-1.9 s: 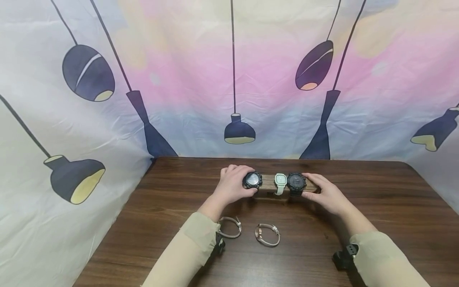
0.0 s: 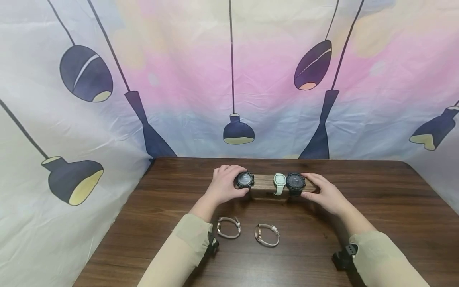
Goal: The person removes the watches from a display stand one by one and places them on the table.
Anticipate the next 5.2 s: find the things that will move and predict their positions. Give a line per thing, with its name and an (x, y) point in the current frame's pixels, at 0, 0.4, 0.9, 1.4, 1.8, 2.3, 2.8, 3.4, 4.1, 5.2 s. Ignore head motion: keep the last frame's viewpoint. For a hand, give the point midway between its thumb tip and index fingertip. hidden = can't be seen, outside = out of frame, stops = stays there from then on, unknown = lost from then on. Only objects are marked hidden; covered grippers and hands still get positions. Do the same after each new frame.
black digital sports watch: (245, 180) (242, 180) (240, 180) (237, 179) (235, 180) (234, 179) (233, 179) (231, 181) (227, 183) (225, 191)
left hand: (242, 181) (239, 180) (238, 180) (234, 180) (232, 181) (231, 180) (230, 181) (229, 182) (225, 184) (221, 190)

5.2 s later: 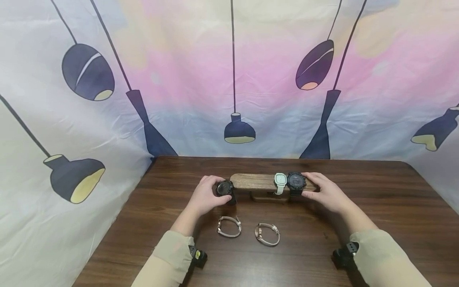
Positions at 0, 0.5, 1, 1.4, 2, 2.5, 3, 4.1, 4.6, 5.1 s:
black digital sports watch: (225, 190) (230, 195) (236, 198) (243, 199) (249, 200) (254, 203) (261, 206) (279, 219) (287, 225) (292, 229)
left hand: (222, 190) (227, 194) (232, 197) (240, 199) (248, 199) (253, 203) (256, 204) (274, 218) (283, 224) (289, 228)

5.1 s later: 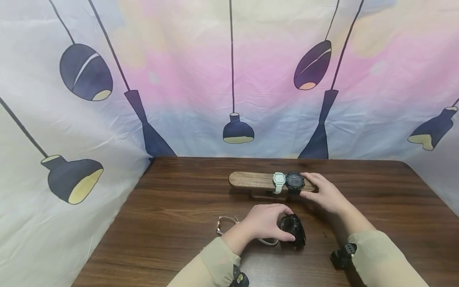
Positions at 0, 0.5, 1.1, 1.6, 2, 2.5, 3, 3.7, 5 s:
black digital sports watch: (291, 228) (295, 232) (297, 234) stops
left hand: (288, 227) (291, 230) (289, 233) (288, 234) (288, 234) (290, 229) (286, 219) (279, 209) (261, 188)

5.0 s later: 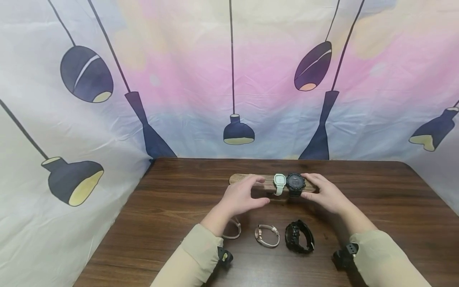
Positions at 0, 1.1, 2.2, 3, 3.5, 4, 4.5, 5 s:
left hand: (262, 190) (249, 182) (240, 180) stops

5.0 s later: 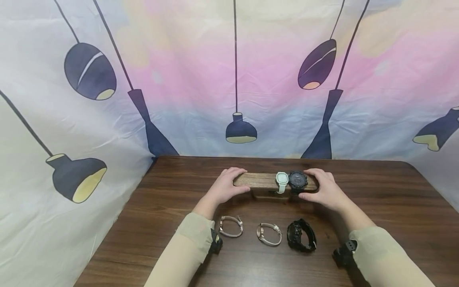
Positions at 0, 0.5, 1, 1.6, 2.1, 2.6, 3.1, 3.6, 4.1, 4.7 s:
black round-faced sports watch: (298, 181) (298, 181) (298, 181) (299, 181) (299, 181) (303, 181) (306, 181) (306, 181) (309, 181) (313, 181)

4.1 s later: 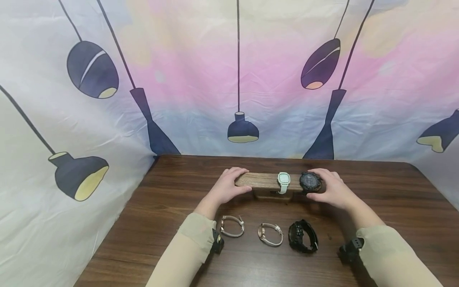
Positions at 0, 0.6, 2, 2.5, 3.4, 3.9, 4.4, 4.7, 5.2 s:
black round-faced sports watch: (311, 182) (315, 182) (324, 185) (327, 185) (330, 186) (327, 185) (323, 185) stops
right hand: (303, 183) (308, 183) (316, 187) (319, 186) (323, 187) (322, 186) (319, 187) stops

